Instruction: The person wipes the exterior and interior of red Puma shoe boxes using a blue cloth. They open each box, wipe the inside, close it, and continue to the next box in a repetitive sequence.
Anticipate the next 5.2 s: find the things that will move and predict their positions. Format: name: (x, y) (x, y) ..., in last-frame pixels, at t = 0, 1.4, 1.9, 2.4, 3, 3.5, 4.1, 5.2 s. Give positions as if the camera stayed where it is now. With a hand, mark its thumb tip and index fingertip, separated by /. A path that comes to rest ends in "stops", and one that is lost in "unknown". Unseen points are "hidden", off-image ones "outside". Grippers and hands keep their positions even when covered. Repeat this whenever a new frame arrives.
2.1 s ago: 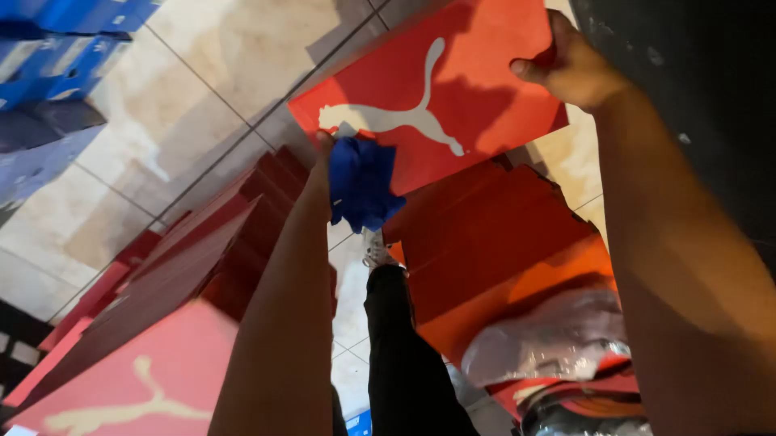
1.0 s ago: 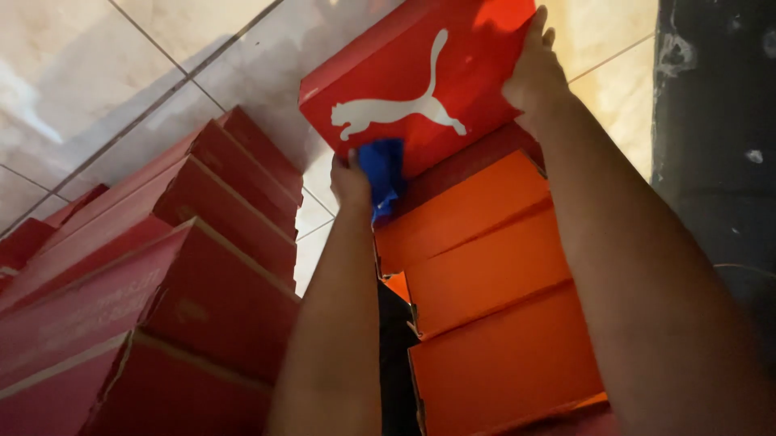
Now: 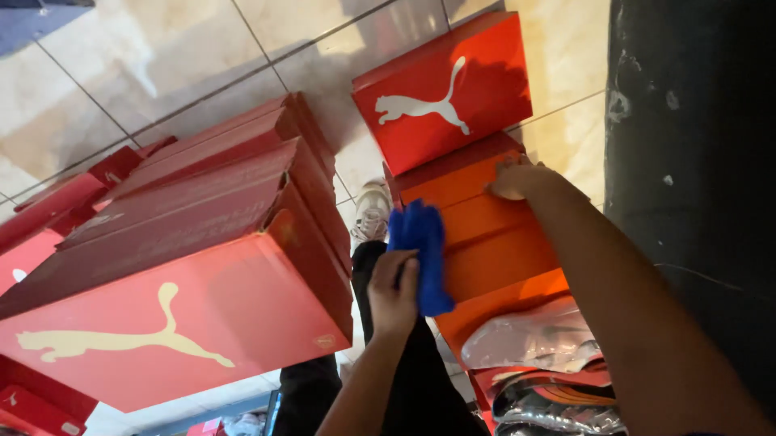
blue cloth: (422, 252) (425, 280) (376, 405) outside (132, 309) outside outside (26, 343)
red Puma shoe box: (27, 257) (27, 257) (27, 257) (27, 257) (115, 290) outside (121, 362) (119, 355)
left hand: (413, 261)/(417, 255) (435, 242)/(439, 265) (360, 387)/(371, 387) outside outside/(10, 343) outside outside outside
right hand: (480, 180)/(498, 163) (531, 195)/(557, 187) (429, 293)/(425, 265) outside (95, 303)/(146, 280) outside outside outside

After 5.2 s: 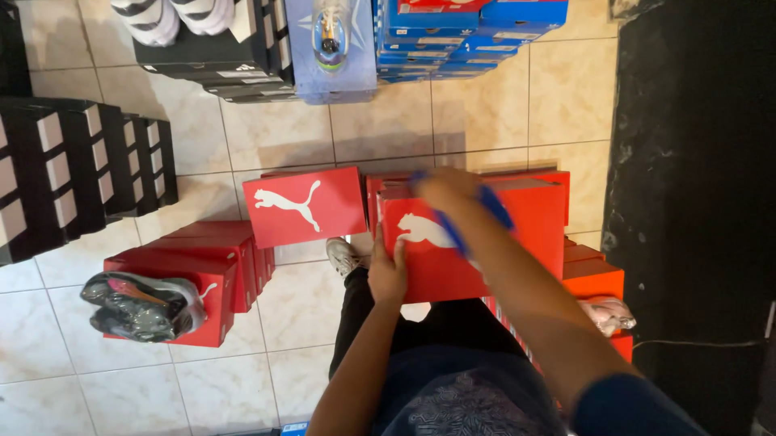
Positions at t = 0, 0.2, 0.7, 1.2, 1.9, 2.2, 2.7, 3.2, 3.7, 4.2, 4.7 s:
blue cloth: (483, 208) (440, 208) (456, 206) (462, 228) (560, 244) (568, 208) (530, 293) (563, 281) (452, 338) (434, 275) (392, 208)
red Puma shoe box: (470, 240) (466, 240) (476, 242) (489, 230) (487, 235) (481, 237) (501, 233) (521, 232) (513, 234) (491, 243) (487, 234)
left hand: (399, 243)/(379, 226) (392, 243)/(372, 226) (393, 241)/(379, 225) (402, 235)/(397, 217) (414, 237)/(400, 225) (427, 236)/(398, 231) (451, 234)/(419, 231) (469, 237)/(437, 230) (455, 238)/(424, 227) (429, 276)/(406, 262) (394, 206)/(392, 210)
right hand: (427, 187)/(431, 181) (408, 195)/(410, 191) (398, 207)/(395, 195) (440, 236)/(444, 207) (511, 251)/(515, 226) (574, 175)/(571, 170) (554, 255)/(542, 259) (541, 254)/(530, 257) (451, 320)/(447, 309) (506, 264)/(501, 250) (529, 241)/(562, 203)

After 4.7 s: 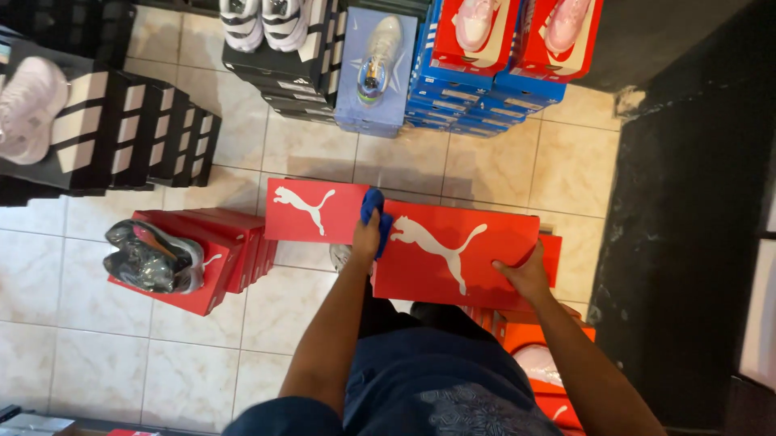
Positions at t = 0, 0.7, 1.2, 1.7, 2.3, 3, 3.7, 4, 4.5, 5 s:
blue cloth: (376, 218) (354, 245) (526, 152) (517, 152) (520, 148) (417, 130) (375, 279) (377, 272) (580, 288) (576, 270)
red Puma shoe box: (456, 256) (449, 241) (440, 213) (439, 214) (442, 213) (457, 209) (451, 244) (460, 235) (650, 247) (626, 251)
left hand: (377, 214)/(377, 221) (337, 236)/(339, 241) (537, 176)/(540, 158) (524, 175)/(533, 161) (525, 170)/(537, 155) (429, 172)/(434, 165) (392, 245)/(372, 232) (400, 238)/(388, 242) (593, 260)/(576, 255) (582, 236)/(567, 243)
right hand: (491, 267)/(527, 238) (568, 217)/(553, 216) (514, 204)/(519, 187) (514, 206)/(518, 190) (515, 207)/(521, 191) (523, 211)/(532, 195) (510, 234)/(524, 226) (521, 223)/(524, 219) (723, 246)/(705, 246) (675, 255)/(670, 259)

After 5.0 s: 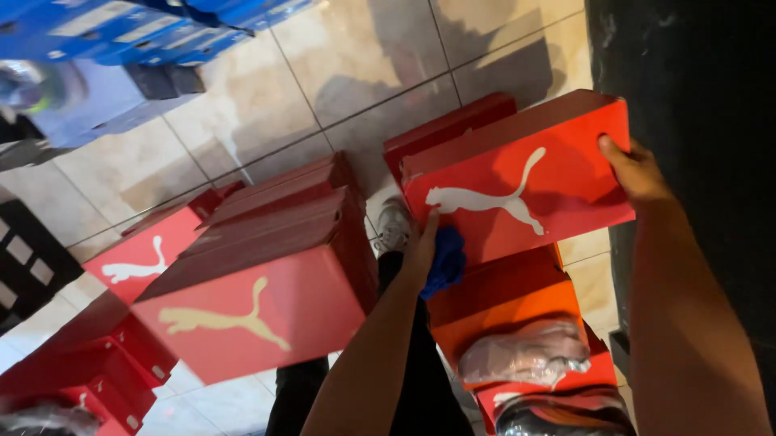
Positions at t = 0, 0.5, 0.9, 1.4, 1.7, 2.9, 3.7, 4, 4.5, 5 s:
blue cloth: (444, 260) (437, 225) (434, 236) (467, 221) (348, 335) (189, 260) outside outside (232, 400) (143, 386)
red Puma shoe box: (519, 182) (486, 170) (480, 174) (424, 212) stops
red Puma shoe box: (143, 257) (143, 257) (143, 257) (143, 257) (143, 257) (169, 256) (24, 412) (154, 408) (239, 319) (242, 325)
left hand: (430, 211)/(430, 210) (437, 180)/(421, 196) (418, 203)/(410, 209) (447, 201)/(433, 194) (298, 387)/(308, 333) (118, 282)/(122, 281) outside outside (103, 399)/(107, 380) (110, 390)/(111, 359)
right hand: (607, 142)/(608, 142) (530, 149)/(545, 141) (532, 164)/(553, 154) (496, 162)/(506, 147) (375, 381)/(402, 288) (169, 255)/(185, 243) outside/(87, 372) outside/(232, 390) (230, 416)/(217, 373) (158, 404)/(112, 383)

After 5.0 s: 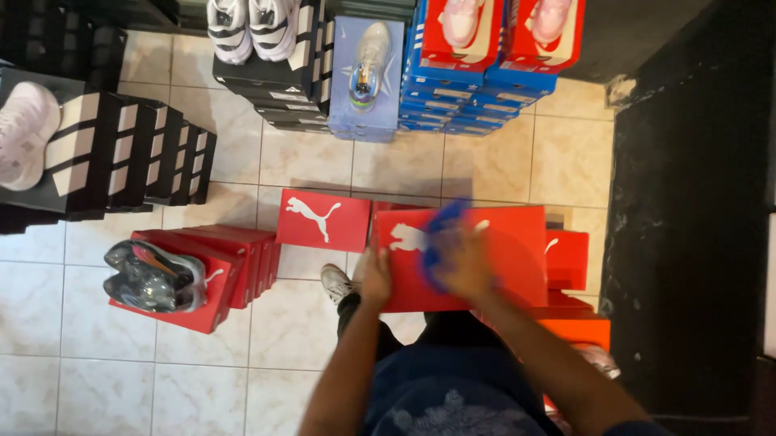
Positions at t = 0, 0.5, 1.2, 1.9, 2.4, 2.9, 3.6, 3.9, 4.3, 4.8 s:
blue cloth: (444, 246) (404, 227) (485, 205) (491, 231) (506, 225) (505, 237) (563, 294) (515, 289) (531, 279) (488, 287)
red Puma shoe box: (461, 258) (460, 265) (449, 252) (465, 252) (442, 240) (433, 245) (463, 255) (490, 252) (504, 244) (511, 241)
left hand: (383, 249)/(374, 235) (390, 254)/(373, 241) (380, 243)/(364, 232) (397, 239)/(388, 231) (382, 231)/(371, 214) (383, 242)/(367, 234) (411, 245)/(395, 230) (481, 216)/(469, 207) (496, 210)/(487, 199) (499, 207)/(489, 198)
right hand: (432, 266)/(430, 235) (407, 222)/(415, 207) (471, 194)/(475, 194) (485, 246)/(489, 222) (497, 238)/(503, 208) (498, 247)/(520, 225) (574, 296)/(562, 297) (548, 294)/(531, 278) (573, 280)/(558, 265) (556, 291)/(544, 278)

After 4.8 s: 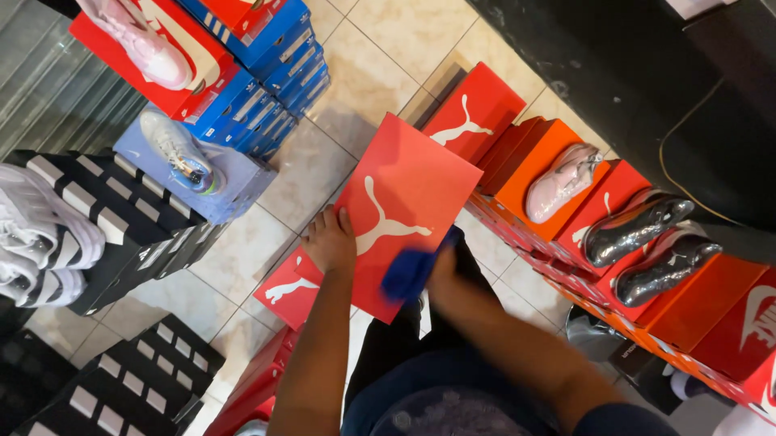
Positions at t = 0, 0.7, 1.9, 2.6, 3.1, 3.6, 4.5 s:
blue cloth: (415, 271) (419, 337) (249, 317) (254, 332) (248, 395) (216, 227) (294, 148)
red Puma shoe box: (394, 216) (381, 232) (333, 289) (306, 283) (306, 285) (289, 263) (293, 251)
left hand: (344, 209)/(331, 209) (333, 223)/(320, 223) (247, 334)/(263, 329) (255, 346)/(269, 348) (204, 426)/(229, 411) (278, 229)/(251, 230) (315, 169)/(304, 152)
right hand: (466, 220)/(453, 213) (418, 307)/(417, 320) (356, 269)/(344, 213) (340, 267)/(339, 210) (341, 182)/(334, 171) (340, 207)/(330, 187) (351, 198)/(346, 181)

